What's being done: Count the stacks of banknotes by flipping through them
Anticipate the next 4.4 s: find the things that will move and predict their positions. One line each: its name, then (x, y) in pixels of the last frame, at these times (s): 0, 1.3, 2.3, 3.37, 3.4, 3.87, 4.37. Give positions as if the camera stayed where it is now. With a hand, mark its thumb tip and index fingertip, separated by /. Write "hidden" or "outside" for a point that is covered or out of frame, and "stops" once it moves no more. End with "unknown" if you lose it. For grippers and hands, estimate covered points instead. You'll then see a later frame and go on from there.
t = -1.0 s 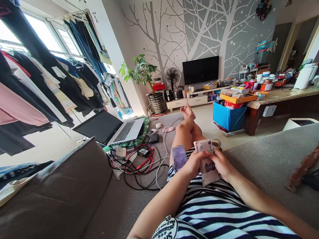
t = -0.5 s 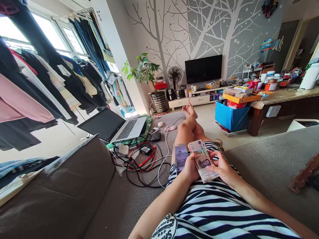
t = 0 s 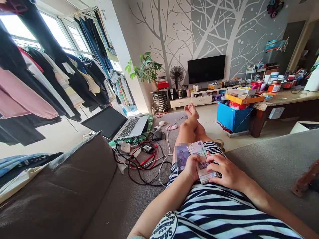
stack of 5-yuan banknotes: (202, 161) (202, 161) (201, 161) (202, 160) (202, 160) (214, 161) (225, 152)
left hand: (202, 161)/(208, 152) (201, 158)/(208, 152) (201, 158)/(208, 151) (201, 157)/(208, 152) (201, 156)/(208, 152) (218, 165)/(220, 153) (227, 161)/(222, 147)
right hand: (211, 178)/(208, 173) (210, 175)/(207, 170) (209, 176)/(209, 176) (208, 176)/(208, 174) (208, 176)/(208, 174) (214, 153)/(209, 149) (226, 152)/(225, 149)

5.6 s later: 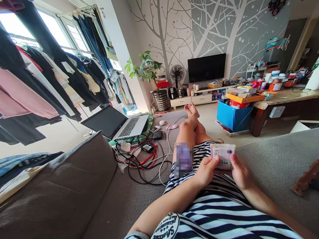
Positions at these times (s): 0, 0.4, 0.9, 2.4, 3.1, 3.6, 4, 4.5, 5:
stack of 5-yuan banknotes: (223, 158) (225, 161) (233, 170) (222, 158) stops
left hand: (220, 157)/(228, 160) (220, 160)/(228, 164) (228, 168)/(228, 167) (222, 162)/(226, 162) stops
right hand: (230, 154)/(218, 152) (231, 154)/(217, 157) (235, 154)/(217, 154) (232, 151)/(226, 151) stops

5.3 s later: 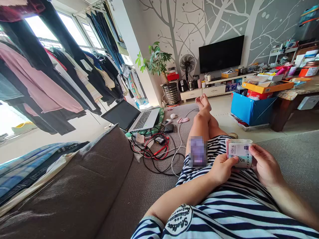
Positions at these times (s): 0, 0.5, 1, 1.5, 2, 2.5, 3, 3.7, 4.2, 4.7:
stack of 5-yuan banknotes: (240, 154) (235, 152) (229, 146) (230, 146) (228, 146) (228, 149) (227, 150) (231, 160) stops
left hand: (241, 158)/(244, 158) (235, 154)/(237, 153) (229, 149)/(231, 147) (233, 149)/(236, 147) (226, 148)/(229, 147) (228, 150)/(229, 147) (223, 147)/(228, 147) (228, 149)/(229, 147) (231, 151)/(230, 147) (226, 146)/(231, 147)
right hand: (249, 147)/(245, 146) (246, 146)/(243, 143) (234, 153)/(237, 139) (227, 157)/(241, 138) (230, 155)/(236, 138) (237, 149)/(242, 156) (238, 154)/(236, 156) (247, 156)/(239, 161) (240, 148)/(241, 154) (242, 152)/(240, 156)

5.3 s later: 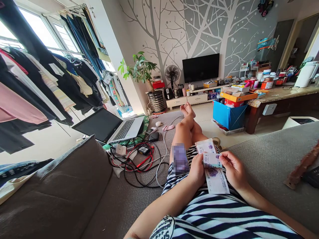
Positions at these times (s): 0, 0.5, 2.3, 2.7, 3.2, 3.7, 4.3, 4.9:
left hand: (208, 154)/(210, 155) (207, 153)/(210, 154) (206, 151)/(209, 155) (207, 153)/(210, 157) (208, 153)/(210, 157) (209, 153)/(211, 153) (212, 158)/(212, 154) (213, 159)/(212, 155)

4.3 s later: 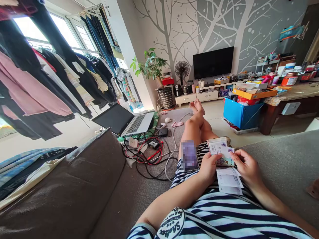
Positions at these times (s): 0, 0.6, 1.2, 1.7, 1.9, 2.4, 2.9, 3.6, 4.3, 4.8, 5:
stack of 5-yuan banknotes: (224, 164) (224, 165) (224, 165) (223, 164) (223, 162) (223, 162) (223, 162) (223, 157) (224, 163) stops
left hand: (223, 155)/(223, 152) (224, 157)/(223, 153) (224, 156)/(224, 152) (218, 150)/(221, 150) (217, 149)/(220, 151) (220, 151)/(220, 154) (220, 150)/(223, 150) (225, 152)/(229, 151) (223, 155)/(224, 152) (218, 151)/(221, 153) (220, 152)/(220, 155)
right hand: (230, 153)/(231, 160) (231, 154)/(231, 159) (230, 154)/(232, 159) (230, 154)/(233, 161) (230, 155)/(233, 162) (230, 157)/(227, 160) (229, 155)/(230, 153) (224, 161)/(228, 148) (228, 150)/(233, 158) (231, 154)/(228, 158) (232, 154)/(229, 158)

